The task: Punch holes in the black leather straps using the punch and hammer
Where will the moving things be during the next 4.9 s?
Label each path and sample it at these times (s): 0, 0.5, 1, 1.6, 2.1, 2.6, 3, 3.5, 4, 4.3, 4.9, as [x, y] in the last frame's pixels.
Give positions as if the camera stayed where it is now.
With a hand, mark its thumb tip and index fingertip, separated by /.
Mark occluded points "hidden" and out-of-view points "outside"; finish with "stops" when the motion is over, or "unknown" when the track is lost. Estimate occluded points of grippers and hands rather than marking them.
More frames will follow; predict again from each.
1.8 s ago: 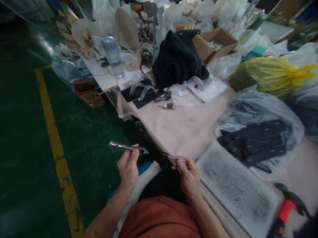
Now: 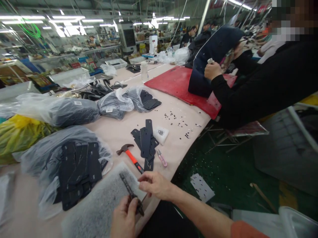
metal hole punch: [131, 193] [161, 140] [161, 125] [170, 120] [165, 123] [161, 127] [159, 129] [162, 132] [154, 145] [151, 148] [174, 143]
left hand: [139, 199]/[139, 202] [144, 175]/[138, 166] [135, 179]/[130, 170] stops
right hand: [140, 184]/[138, 182] [160, 135]/[159, 140] [159, 124]/[160, 127] [163, 122]/[162, 123] [162, 123]/[163, 126] [164, 128]/[163, 129] [163, 130]/[163, 130] [162, 134]/[164, 134] [157, 148]/[158, 148] [157, 150]/[156, 149] [175, 147]/[176, 148]

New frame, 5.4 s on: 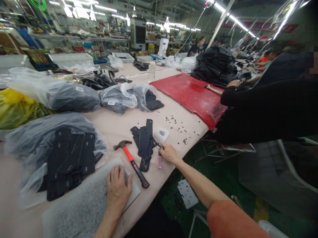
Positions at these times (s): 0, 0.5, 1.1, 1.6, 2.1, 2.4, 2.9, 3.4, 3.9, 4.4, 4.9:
metal hole punch: [159, 145] [174, 115] [163, 127] [163, 124] [146, 142] [145, 159] [140, 150] [77, 228] outside outside outside
left hand: [130, 176]/[125, 168] [130, 176]/[125, 168] [130, 176]/[125, 168] [128, 178]/[125, 169] [128, 178]/[124, 169] [128, 180]/[124, 169] [115, 182]/[118, 174] [77, 225]/[83, 212] outside outside outside
right hand: [161, 150]/[161, 152] [173, 113]/[173, 115] [164, 125]/[164, 125] [161, 122]/[162, 122] [144, 150]/[149, 146] [145, 166]/[149, 147] [136, 160]/[137, 156] unknown

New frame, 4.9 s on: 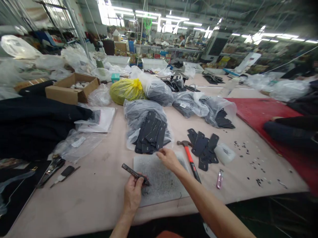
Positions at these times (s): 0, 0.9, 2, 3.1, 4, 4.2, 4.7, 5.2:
metal hole punch: [135, 175] [137, 176] [153, 156] [155, 160] [159, 160] [158, 160] [160, 160] [160, 158]
red and black claw hammer: [191, 160] [191, 160] [191, 160] [191, 160] [192, 162] [192, 164] [206, 151] [224, 144]
black leather strap: hidden [165, 170] [159, 182] [159, 184] stops
left hand: [143, 178]/[142, 175] [144, 179]/[142, 175] [157, 161]/[157, 158] [159, 163]/[161, 160] stops
right hand: [157, 155]/[159, 157] [171, 160]/[164, 160] [161, 188]/[161, 171] [163, 187]/[162, 170] [194, 167]/[194, 164] [192, 168]/[193, 166] [207, 156]/[207, 164] [218, 162]/[217, 169]

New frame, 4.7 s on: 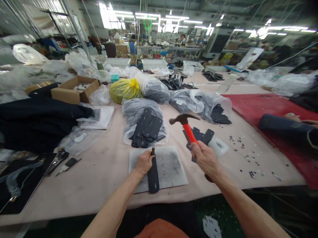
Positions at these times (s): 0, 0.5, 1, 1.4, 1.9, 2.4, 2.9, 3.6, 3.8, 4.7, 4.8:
metal hole punch: [153, 153] [153, 150] [153, 152] [152, 152] [152, 152] [142, 149] [143, 154] [143, 153] [146, 155] [144, 151] [147, 150]
red and black claw hammer: [194, 142] [205, 133] [193, 141] [193, 153] [187, 156] stops
left hand: [152, 156]/[154, 154] [152, 156]/[154, 154] [152, 156]/[154, 154] [152, 155]/[153, 155] [153, 155]/[154, 154] [147, 153]/[148, 153] [147, 158]/[149, 156] [147, 159]/[149, 158] [148, 160]/[149, 160] [149, 155]/[150, 155] [150, 154]/[152, 153]
right hand: [191, 145]/[192, 153] [193, 146]/[194, 152] [196, 147]/[196, 152] [192, 152]/[192, 159] [154, 180]/[156, 163] [151, 193]/[153, 166] [156, 157]/[154, 155] [156, 158]/[155, 160] [156, 159]/[155, 160] [152, 187]/[154, 167] [153, 185]/[154, 166]

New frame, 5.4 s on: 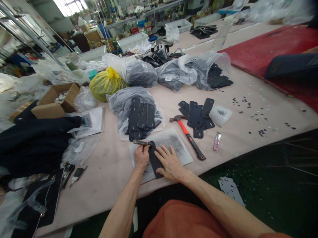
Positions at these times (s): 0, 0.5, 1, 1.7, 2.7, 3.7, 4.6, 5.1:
metal hole punch: [143, 143] [144, 142] [149, 143] [151, 142] [147, 143] [133, 152] [132, 152] [136, 146]
red and black claw hammer: [188, 135] [188, 135] [186, 133] [182, 137] [185, 133] [185, 137] stops
black leather strap: [156, 161] [156, 160] [157, 161] [157, 161] [157, 161] [155, 160] [154, 153] [157, 156]
left hand: [148, 145]/[149, 142] [148, 144]/[150, 142] [150, 145]/[151, 143] [150, 146]/[151, 143] [148, 145]/[150, 143] [141, 152]/[142, 151] [140, 152]/[142, 152] [143, 148]/[144, 146]

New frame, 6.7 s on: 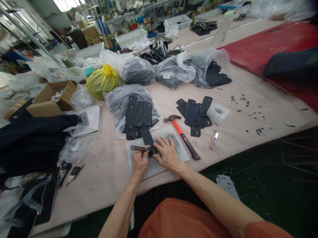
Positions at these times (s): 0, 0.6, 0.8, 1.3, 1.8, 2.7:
right hand: [154, 155]/[153, 145] [153, 155]/[153, 144] [153, 155]/[153, 144] [153, 154]/[153, 144] [153, 154]/[153, 143] [171, 141]/[171, 135]

